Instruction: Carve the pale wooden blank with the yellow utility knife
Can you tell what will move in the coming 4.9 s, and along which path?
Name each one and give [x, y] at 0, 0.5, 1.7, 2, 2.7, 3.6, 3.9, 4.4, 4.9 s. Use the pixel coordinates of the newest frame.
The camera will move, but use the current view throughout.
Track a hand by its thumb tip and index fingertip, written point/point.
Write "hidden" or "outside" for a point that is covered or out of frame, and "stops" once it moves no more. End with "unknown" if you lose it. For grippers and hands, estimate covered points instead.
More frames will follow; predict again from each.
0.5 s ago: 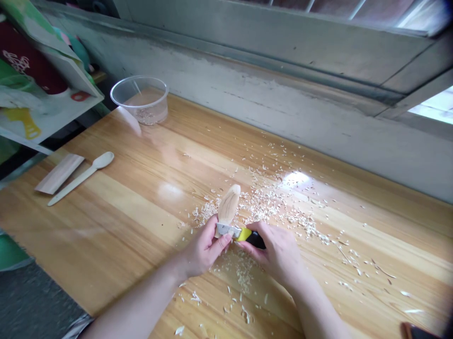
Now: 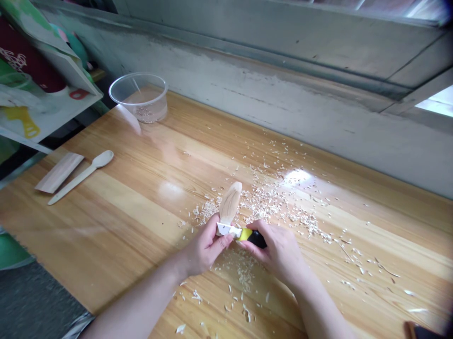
left hand: [233, 235]/[234, 230] [231, 232]/[232, 228] [231, 229]/[230, 230] [232, 229]/[232, 223] [233, 234]/[237, 228] [233, 230]/[236, 227] [235, 233]/[235, 229] [235, 231]/[235, 227] [236, 228]/[238, 219]

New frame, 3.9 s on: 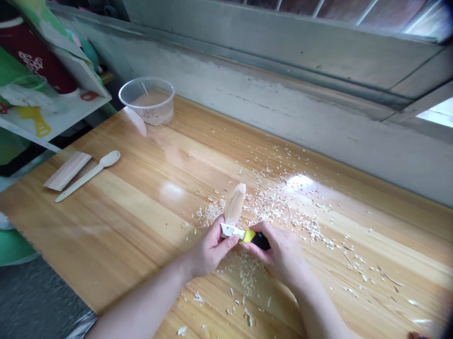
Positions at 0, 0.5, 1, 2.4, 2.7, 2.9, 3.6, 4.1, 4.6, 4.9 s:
left hand: [239, 235]/[239, 231] [239, 233]/[238, 230] [239, 231]/[241, 222] [240, 229]/[242, 226] [242, 233]/[242, 224] [242, 233]/[242, 223] [242, 234]/[241, 226] [244, 236]/[245, 221] [245, 238]/[245, 224] [246, 240]/[245, 226]

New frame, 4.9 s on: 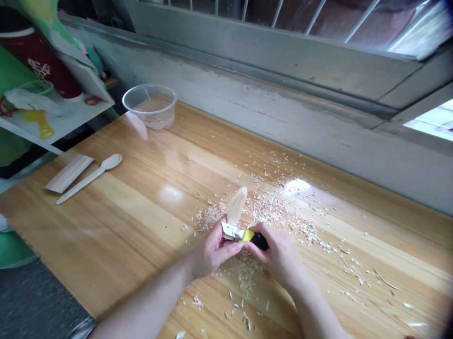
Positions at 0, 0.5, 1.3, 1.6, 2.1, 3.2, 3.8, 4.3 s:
pale wooden blank: [235, 211] [235, 210] [233, 208] [233, 209] [234, 212] [241, 222] [252, 233] [254, 232]
yellow and black utility knife: [250, 236] [251, 237] [251, 233] [251, 236] [297, 226] [285, 231] [286, 252] [285, 250]
left hand: [244, 242]/[244, 228] [244, 246]/[244, 226] [241, 251]/[242, 219] [240, 252]/[241, 218] [231, 223]/[235, 233] [250, 220]/[251, 218] [260, 248]/[258, 234] [262, 246]/[259, 238]
right hand: [244, 241]/[251, 235] [244, 240]/[252, 236] [244, 239]/[252, 235] [244, 240]/[252, 236] [297, 215]/[291, 223] [275, 236]/[277, 228] [274, 261]/[281, 246] [273, 260]/[280, 245]

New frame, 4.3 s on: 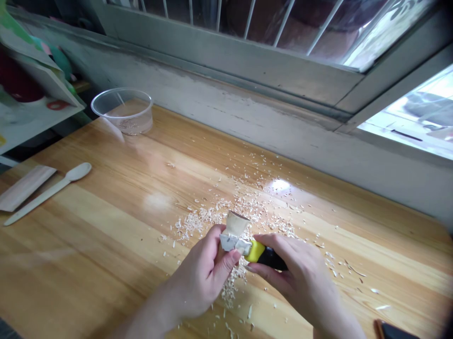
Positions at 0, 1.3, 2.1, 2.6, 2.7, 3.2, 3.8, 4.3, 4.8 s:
left hand: [236, 251]/[236, 243] [237, 247]/[235, 246] [237, 245]/[235, 245] [239, 244]/[233, 246] [239, 246]/[234, 245] [240, 240]/[232, 246] [237, 245]/[238, 250] stops
right hand: [248, 265]/[256, 248] [249, 259]/[255, 245] [249, 259]/[255, 245] [251, 256]/[256, 243] [250, 258]/[256, 246] [253, 252]/[259, 239] [250, 259]/[258, 246] stops

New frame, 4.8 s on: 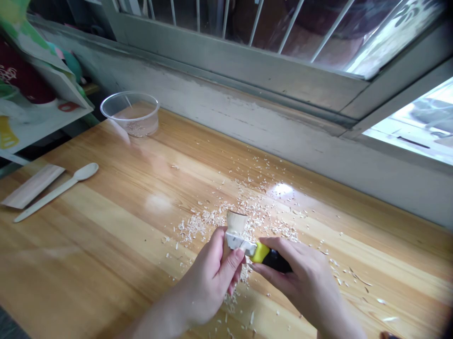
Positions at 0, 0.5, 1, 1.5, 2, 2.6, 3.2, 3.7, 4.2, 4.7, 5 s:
yellow and black utility knife: [263, 253] [264, 252] [264, 251] [263, 252] [261, 253] [261, 252] [260, 251] [262, 249] [290, 237] [280, 235] [273, 246]
left hand: [241, 247]/[240, 254] [240, 245]/[236, 250] [240, 244]/[235, 253] [238, 244]/[236, 254] [239, 245]/[236, 252] [239, 245]/[240, 253] [237, 243]/[239, 249] [238, 240]/[238, 250] [228, 227]/[228, 251] [230, 231]/[228, 246] [237, 257]/[231, 250]
right hand: [255, 263]/[262, 250] [257, 260]/[262, 247] [255, 259]/[261, 247] [254, 261]/[260, 250] [252, 262]/[258, 250] [252, 262]/[259, 249] [250, 261]/[258, 249] [254, 255]/[261, 244] [277, 241]/[284, 238] [270, 237]/[272, 235] [258, 236]/[253, 226]

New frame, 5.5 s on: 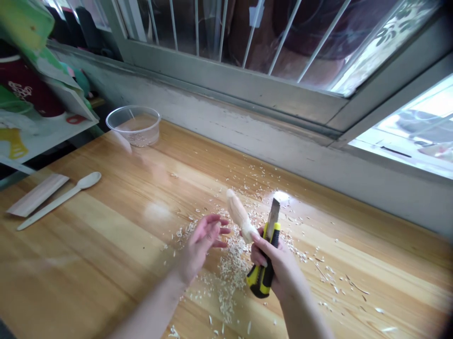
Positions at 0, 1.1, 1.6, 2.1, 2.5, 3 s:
pale wooden blank: [240, 216] [246, 247] [246, 243] [232, 226] [236, 228] [261, 206]
yellow and black utility knife: [268, 252] [270, 245] [290, 240] [258, 264] [258, 263] [282, 243]
left hand: [219, 223]/[222, 218] [248, 260]/[243, 266] [246, 265]/[247, 267] [239, 265]/[244, 259] [240, 262]/[248, 260] [271, 242]/[275, 238]
right hand: [252, 234]/[256, 237] [260, 228]/[256, 225] [280, 227]/[275, 223] [250, 273]/[258, 264] [251, 274]/[258, 266] [276, 252]/[281, 244]

